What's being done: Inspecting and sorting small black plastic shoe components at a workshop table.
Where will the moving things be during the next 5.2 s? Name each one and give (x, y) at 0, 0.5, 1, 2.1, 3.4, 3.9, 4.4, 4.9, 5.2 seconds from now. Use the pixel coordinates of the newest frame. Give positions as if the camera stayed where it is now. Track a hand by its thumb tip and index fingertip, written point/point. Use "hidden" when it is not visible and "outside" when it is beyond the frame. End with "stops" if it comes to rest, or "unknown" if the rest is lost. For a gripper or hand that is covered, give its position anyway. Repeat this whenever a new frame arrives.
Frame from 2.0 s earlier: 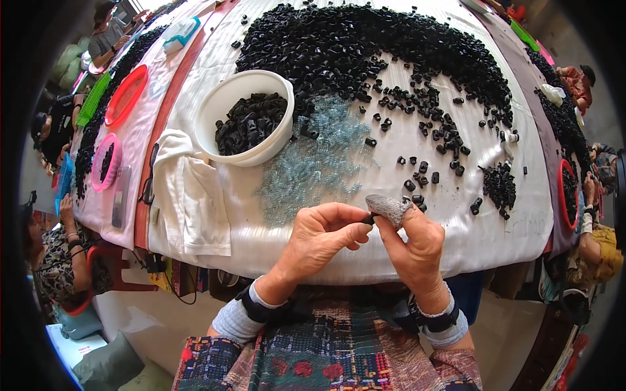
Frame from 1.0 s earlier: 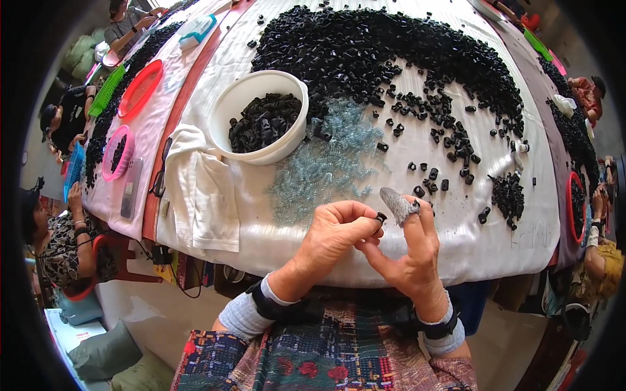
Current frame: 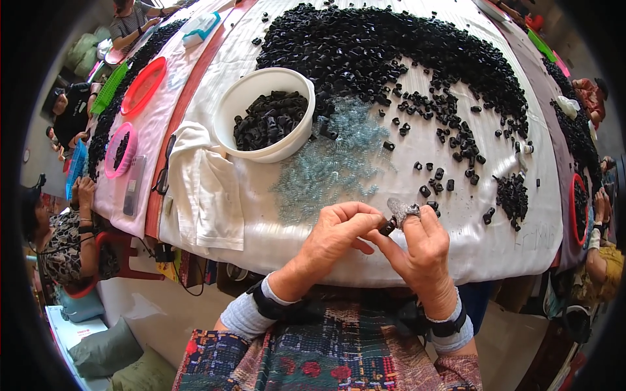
small black plastic housing: hidden hidden hidden (397, 227) (366, 220) stops
left hand: (375, 215)/(382, 219) (379, 223)/(383, 229) (303, 148)/(321, 152) (388, 227)/(391, 222) (363, 225)/(365, 220) stops
right hand: (382, 232)/(402, 228) (379, 232)/(399, 233) (417, 222)/(433, 202) (398, 237)/(406, 217) (433, 193)/(430, 175) (518, 191)/(520, 188) (468, 188)/(468, 174) (443, 194)/(441, 181) (440, 201)/(437, 189)

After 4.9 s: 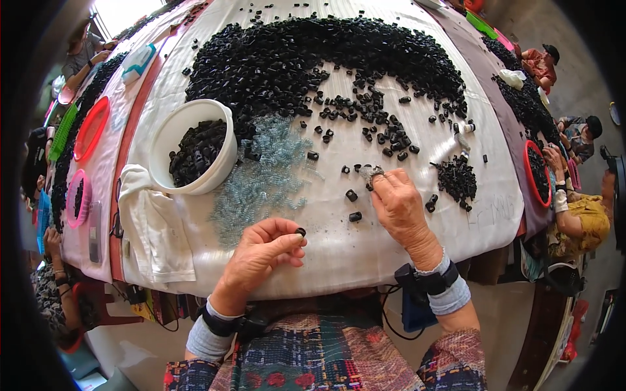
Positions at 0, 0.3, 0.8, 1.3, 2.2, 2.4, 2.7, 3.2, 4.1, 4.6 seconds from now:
tiny metal spring: hidden hidden hidden hidden hidden hidden hidden (320, 224) (317, 209) (320, 207)
left hand: (295, 236)/(298, 230) (296, 238)/(298, 231) (297, 246)/(300, 236) (290, 247)/(293, 237) (292, 244)/(297, 236) (293, 244)/(298, 236) (291, 241)/(294, 232) (315, 228)/(315, 228) (311, 217)/(311, 229) (316, 219)/(311, 217)
right hand: (378, 192)/(373, 180) (376, 199)/(371, 189) (381, 211)/(380, 199) (320, 206)/(309, 195) (348, 205)/(342, 191) (354, 210)/(347, 195) (346, 220)/(340, 207) (329, 229)/(325, 217) (322, 210)/(322, 195) (327, 209)/(328, 197)

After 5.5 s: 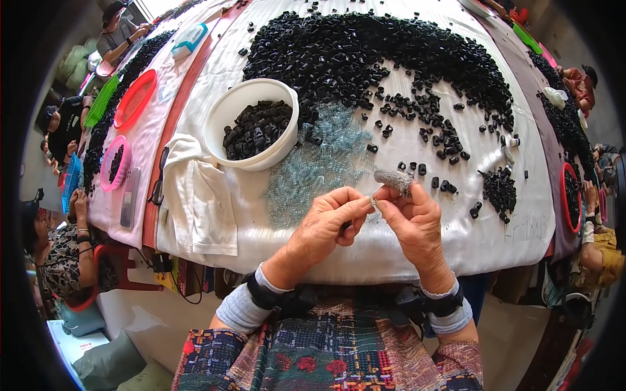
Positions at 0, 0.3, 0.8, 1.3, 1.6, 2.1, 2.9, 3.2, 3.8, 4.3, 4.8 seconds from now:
small black plastic housing: (344, 228) (344, 228) (343, 220) (342, 212) (341, 208) (352, 212) (357, 211) (344, 204) (365, 219) (365, 214) (359, 216)
tiny metal spring: (373, 201) (372, 205) (371, 204) hidden hidden hidden (368, 221) hidden hidden hidden hidden
left hand: (365, 198)/(367, 209) (364, 198)/(365, 219) (366, 201)/(366, 210) (362, 208)/(363, 202) (340, 195)/(347, 195) (348, 201)/(357, 202) (351, 211)/(359, 200) (343, 207)/(352, 195) (362, 226)/(362, 213) (360, 221)/(363, 211) (354, 222)/(358, 216)
right hand: (381, 204)/(384, 191) (379, 206)/(380, 192) (378, 204)/(381, 191) (386, 212)/(389, 200) (382, 215)/(385, 206) (384, 215)/(388, 200) (380, 219)/(386, 199) (380, 221)/(387, 202) (381, 222)/(384, 208) (381, 218)/(384, 205) (428, 209)/(432, 206)

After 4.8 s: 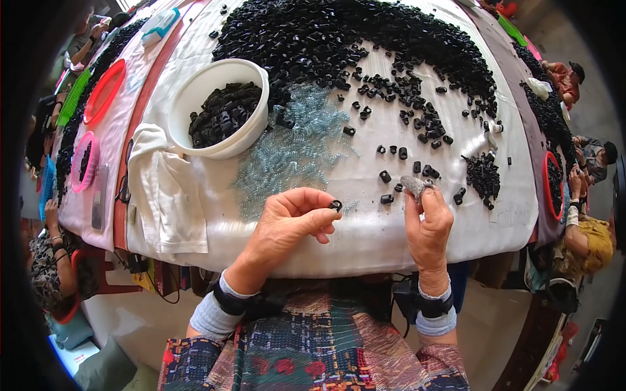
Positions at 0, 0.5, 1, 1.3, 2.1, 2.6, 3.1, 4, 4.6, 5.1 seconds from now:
small black plastic housing: (335, 205) (338, 206) (347, 211) (349, 212) (345, 209) (347, 205) (346, 207) (348, 213) stops
small black plastic plunger: hidden hidden (374, 204) (357, 208) (347, 208) (350, 203) hidden hidden hidden hidden
left hand: (331, 211)/(334, 205) (333, 213)/(335, 207) (343, 217)/(344, 209) (349, 220)/(348, 209) (347, 217)/(346, 207) (342, 212)/(342, 207) (340, 212)/(342, 212) (340, 215)/(343, 216) (341, 212)/(347, 212) (348, 220)/(350, 221)
right hand: (409, 196)/(413, 192) (406, 194)/(405, 183) (384, 206)/(387, 193) (369, 210)/(371, 198) (358, 212)/(359, 207) (355, 217)/(360, 203) (335, 225)/(351, 204) (342, 221)/(358, 210) (347, 222)/(363, 216) (347, 223)/(362, 217)

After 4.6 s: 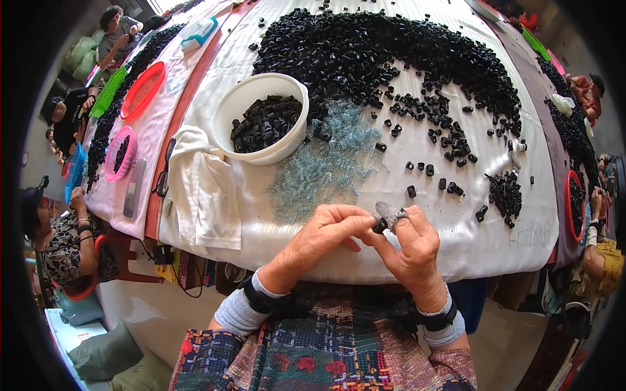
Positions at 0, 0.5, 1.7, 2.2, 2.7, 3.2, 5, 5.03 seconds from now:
small black plastic housing: hidden hidden hidden (356, 211) (354, 207) (375, 212) (366, 211) (367, 211)
left hand: (370, 222)/(375, 223) (375, 230)/(377, 231) (346, 188)/(356, 187) (351, 204)/(356, 201) (349, 211)/(351, 204) (373, 219)/(372, 209) (364, 217)/(363, 211) (364, 217)/(363, 211)
right hand: (374, 232)/(389, 227) (375, 233)/(388, 228) (418, 201)/(419, 174) (389, 220)/(383, 198) (386, 224)/(388, 201) (387, 213)/(410, 172) (416, 172)/(414, 166) (415, 175)/(414, 169)

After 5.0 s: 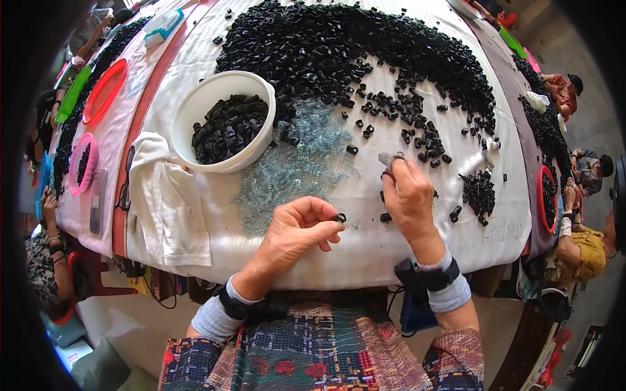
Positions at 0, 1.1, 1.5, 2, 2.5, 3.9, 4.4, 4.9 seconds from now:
small black plastic housing: (340, 218) (349, 220) (350, 221) (354, 228) (353, 234) hidden hidden hidden
small black plastic plunger: (387, 172) (355, 216) (353, 219) hidden hidden hidden hidden hidden
left hand: (338, 224)/(336, 218) (348, 224)/(346, 220) (344, 225)/(345, 223) (349, 231)/(349, 231) (342, 218)/(347, 221) (209, 125)/(222, 128) (230, 150)/(239, 143) (316, 217)/(319, 215)
right hand: (389, 176)/(388, 170) (362, 222)/(366, 215) (349, 237)/(363, 218) (346, 241)/(361, 231) (349, 237)/(366, 231) (389, 191)/(392, 180) (367, 187)/(362, 171) (410, 201)/(409, 191)

